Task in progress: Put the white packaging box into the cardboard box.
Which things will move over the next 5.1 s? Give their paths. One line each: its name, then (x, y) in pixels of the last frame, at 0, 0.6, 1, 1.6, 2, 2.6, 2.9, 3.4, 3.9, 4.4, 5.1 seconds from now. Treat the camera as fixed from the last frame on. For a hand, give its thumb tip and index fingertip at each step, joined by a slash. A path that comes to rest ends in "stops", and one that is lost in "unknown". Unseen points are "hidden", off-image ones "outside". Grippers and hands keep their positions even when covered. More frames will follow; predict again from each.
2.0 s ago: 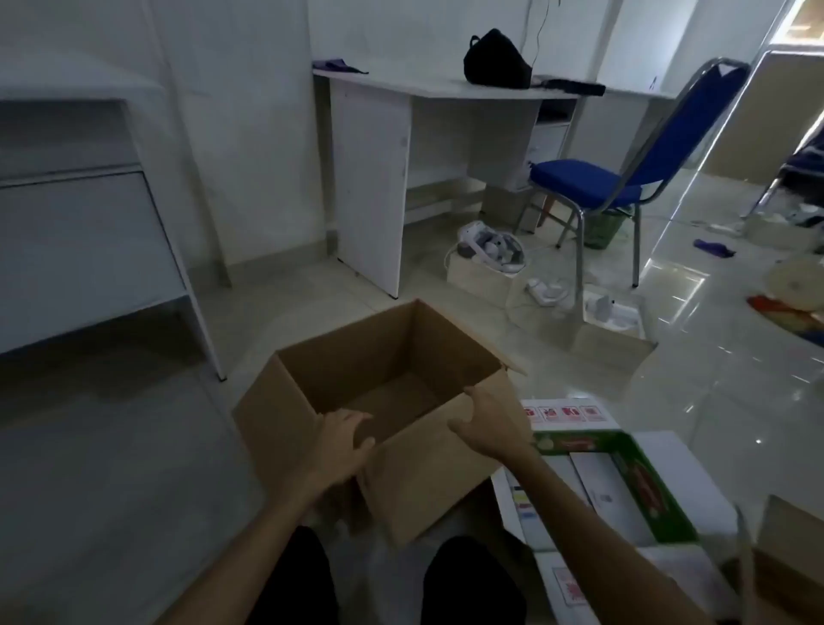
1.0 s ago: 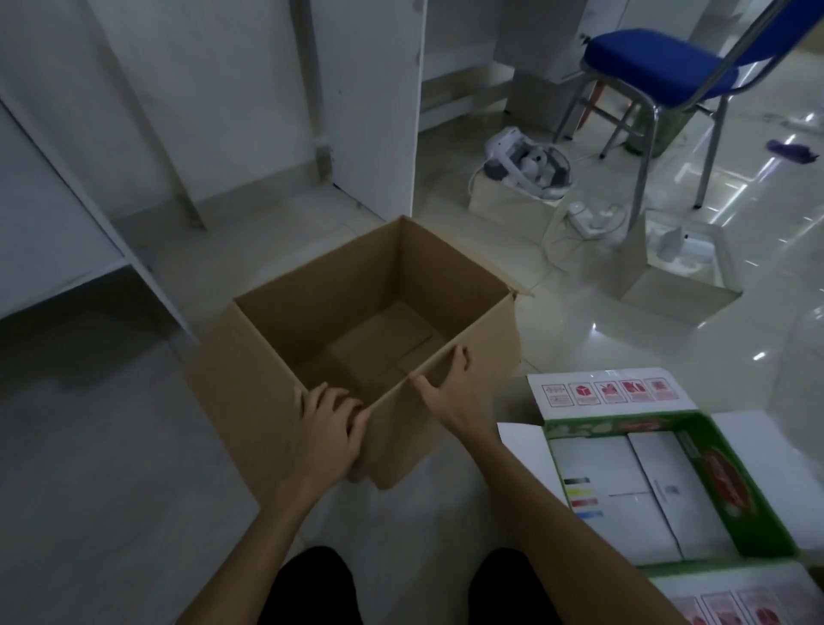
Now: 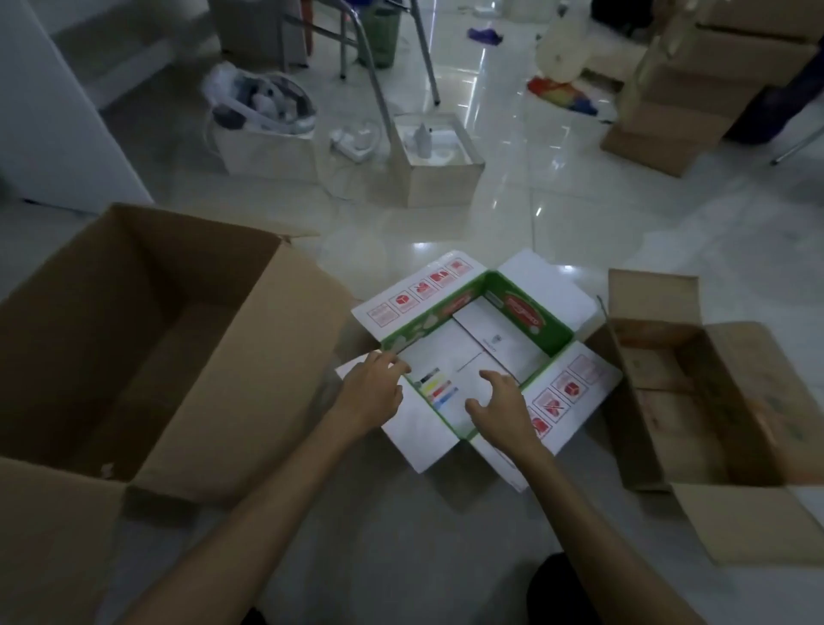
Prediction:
white and green packaging box: (470, 354) (473, 359) (454, 397) (436, 441) (432, 442) (432, 442) (432, 442) (432, 442) (432, 446) (440, 449) (460, 456)
small brown ale-ale cardboard box: (695, 412) (695, 412) (695, 412) (695, 412) (695, 412) (735, 437) (737, 467) (716, 463) stops
left hand: (400, 382)/(407, 364) (417, 436)/(425, 419) (438, 505)/(438, 486) (456, 555)/(439, 527) (551, 497)/(541, 478) (678, 462)/(649, 416) (672, 499)/(648, 442) (538, 484)/(537, 446) (355, 501)/(324, 467) (346, 524)/(301, 482) (372, 462)/(380, 443)
right hand: (467, 401)/(481, 372) (484, 428)/(521, 417) (502, 468)/(527, 439) (498, 505)/(515, 468) (612, 486)/(600, 476) (696, 512)/(695, 495) (702, 551)/(701, 531) (586, 489)/(579, 467) (521, 525)/(546, 493) (554, 510)/(576, 480) (571, 484)/(573, 481)

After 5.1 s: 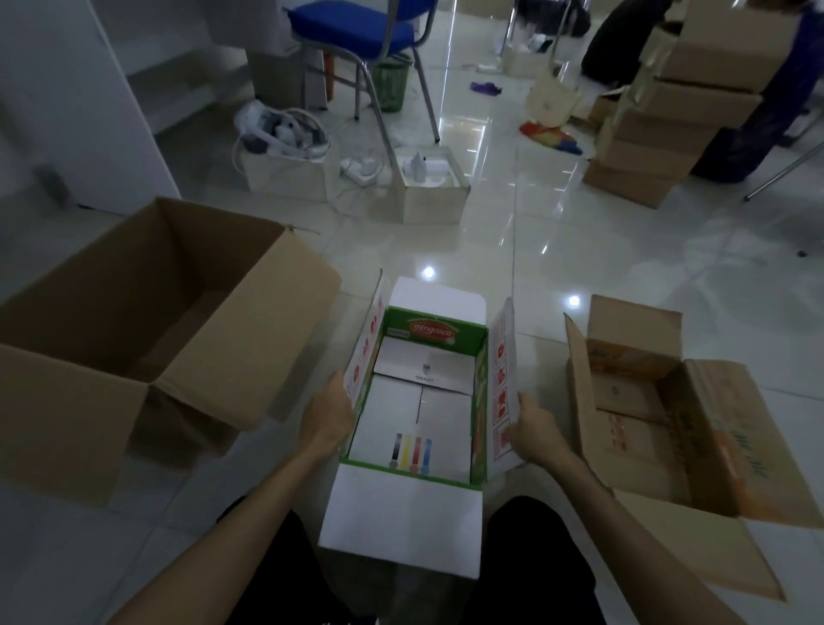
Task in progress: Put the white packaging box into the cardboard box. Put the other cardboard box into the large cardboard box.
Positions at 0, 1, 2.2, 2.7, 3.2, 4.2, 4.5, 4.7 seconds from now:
white and green packaging box: (418, 402) (178, 236) (145, 306) (169, 318) (169, 316) (170, 305) stops
left hand: (340, 390)/(349, 380) outside/(12, 146) (19, 283)/(43, 269) (65, 326)/(71, 312) (71, 317)/(62, 304) (396, 324)/(399, 308) (502, 350)/(501, 334) (555, 374)/(552, 358)
right hand: (501, 414)/(502, 411) (258, 200)/(267, 181) (159, 317)/(181, 309) (196, 348)/(206, 332) (202, 346)/(218, 326) (449, 338)/(443, 318) (565, 361)/(559, 342) (635, 377)/(632, 364)

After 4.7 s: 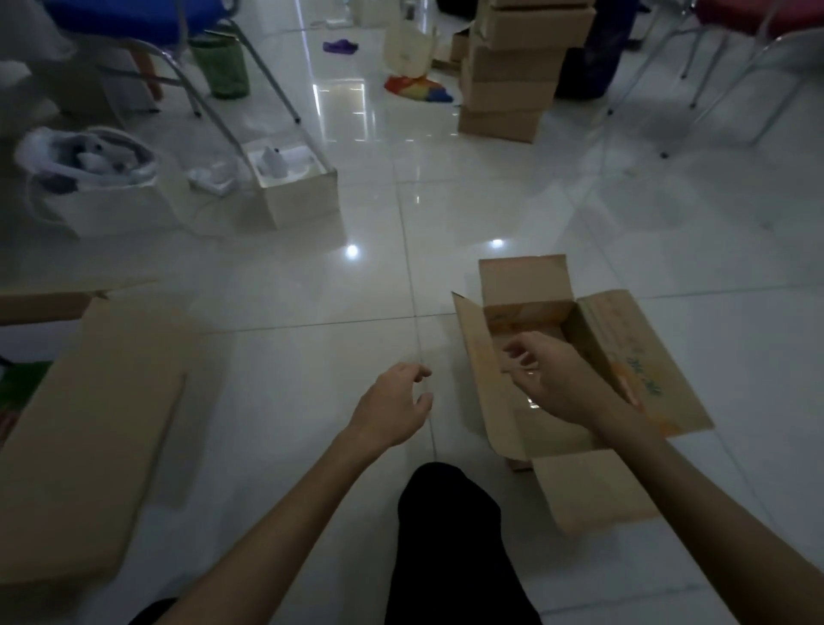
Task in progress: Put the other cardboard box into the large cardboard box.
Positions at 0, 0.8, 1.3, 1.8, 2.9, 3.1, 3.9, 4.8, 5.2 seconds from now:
small brown ale-ale cardboard box: (566, 380) (561, 378) (557, 378) (489, 357) outside outside outside outside outside
left hand: (430, 389)/(428, 368) (484, 373)/(467, 352) (481, 346)/(481, 318) (398, 315)/(397, 280) outside outside outside outside outside
right hand: (508, 369)/(504, 353) (645, 364)/(675, 357) (642, 348)/(648, 349) (577, 316)/(587, 310) (101, 247)/(122, 240) outside outside outside/(39, 408) (11, 433)/(47, 383)

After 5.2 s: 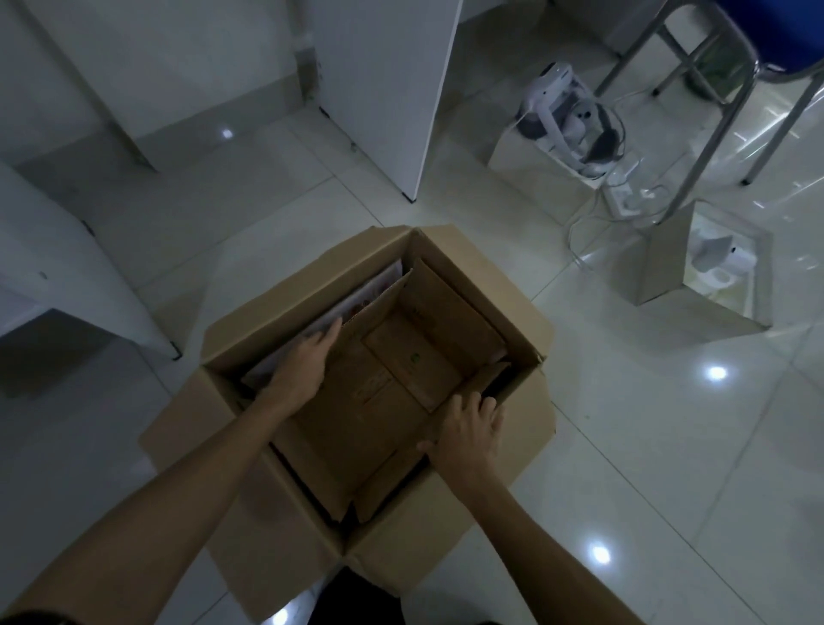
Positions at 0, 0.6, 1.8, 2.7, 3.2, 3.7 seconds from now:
large brown cardboard box: (373, 393) (373, 393) (345, 331) (250, 256) (186, 199) (161, 169)
small brown ale-ale cardboard box: (384, 384) (377, 384) (331, 326) (223, 230) (155, 170) (124, 138)
left hand: (316, 358)/(333, 312) (298, 361)/(305, 317) (271, 387)/(227, 360) (221, 312)/(222, 307) (150, 239)/(154, 239) (116, 195)/(123, 202)
right hand: (420, 439)/(457, 406) (460, 394)/(474, 370) (424, 348)/(454, 264) (303, 249)/(340, 179) (238, 184)/(279, 123) (209, 146)/(254, 94)

